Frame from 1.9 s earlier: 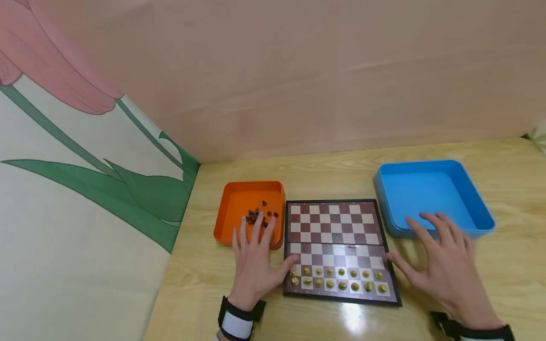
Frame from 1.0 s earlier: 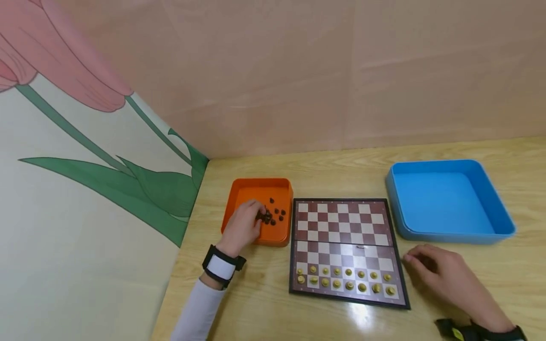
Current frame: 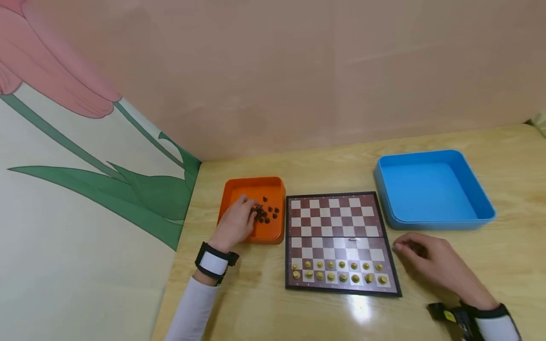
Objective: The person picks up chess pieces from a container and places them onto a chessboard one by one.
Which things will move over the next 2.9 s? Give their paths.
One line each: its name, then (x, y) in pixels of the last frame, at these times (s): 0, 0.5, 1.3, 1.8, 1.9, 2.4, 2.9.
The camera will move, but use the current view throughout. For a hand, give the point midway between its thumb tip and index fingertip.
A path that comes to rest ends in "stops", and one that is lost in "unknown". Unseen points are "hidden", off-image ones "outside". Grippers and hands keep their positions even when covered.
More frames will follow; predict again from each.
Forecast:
dark brown chess king: hidden hidden hidden (324, 196) (328, 197) (336, 201) (334, 203)
left hand: (272, 210) (277, 206) (310, 199) (339, 198) (342, 198) (351, 199) (350, 200)
right hand: (409, 245) (410, 244) (409, 248) (408, 253) (408, 254) (403, 240) (398, 238)

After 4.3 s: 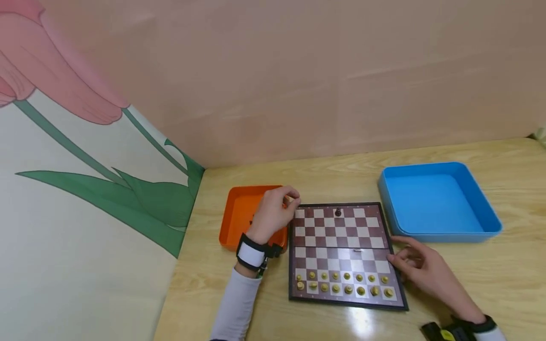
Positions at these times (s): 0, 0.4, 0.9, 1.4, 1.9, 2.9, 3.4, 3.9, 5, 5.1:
dark brown chess queen: hidden hidden hidden hidden hidden hidden hidden (266, 216) (306, 205) (311, 205)
left hand: (315, 199) (280, 206) (276, 221) (276, 223) (275, 225) (278, 226) (277, 223) (284, 219) (323, 208) (327, 207)

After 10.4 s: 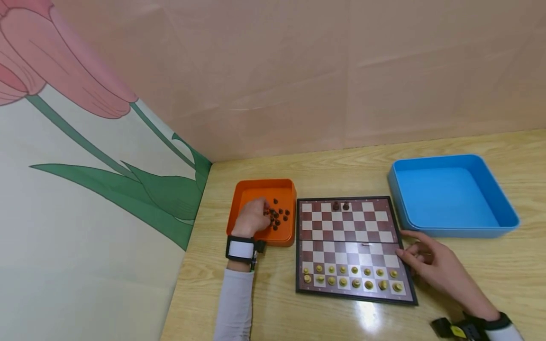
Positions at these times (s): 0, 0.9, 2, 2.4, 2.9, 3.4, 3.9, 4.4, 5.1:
dark brown chess bishop: hidden (265, 196) (312, 199) (324, 202) (326, 205) stops
left hand: (283, 213) (285, 198) (329, 198) (340, 201) (341, 203) (342, 203) (328, 196) (291, 201) (277, 213)

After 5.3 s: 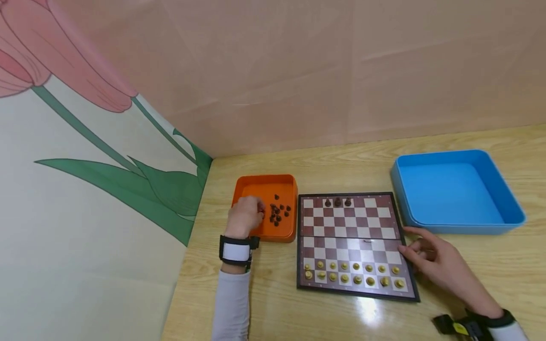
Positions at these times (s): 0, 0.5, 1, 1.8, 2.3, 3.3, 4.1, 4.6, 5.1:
dark brown chess knight: hidden (260, 210) (266, 206) (298, 195) (313, 199) (317, 202) stops
left hand: (277, 212) (275, 215) (280, 206) (312, 193) (327, 194) (331, 198) (333, 199) (308, 188) (281, 197)

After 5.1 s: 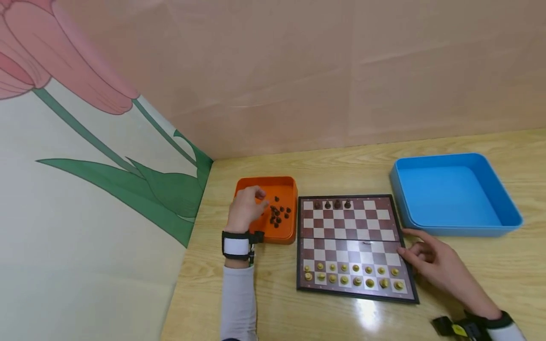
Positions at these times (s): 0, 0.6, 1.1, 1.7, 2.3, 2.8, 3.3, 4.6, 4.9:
dark brown chess rook: hidden hidden hidden hidden (269, 201) (294, 198) (306, 201) stops
left hand: (281, 199) (277, 208) (275, 212) (276, 211) (282, 199) (306, 194) (319, 198) stops

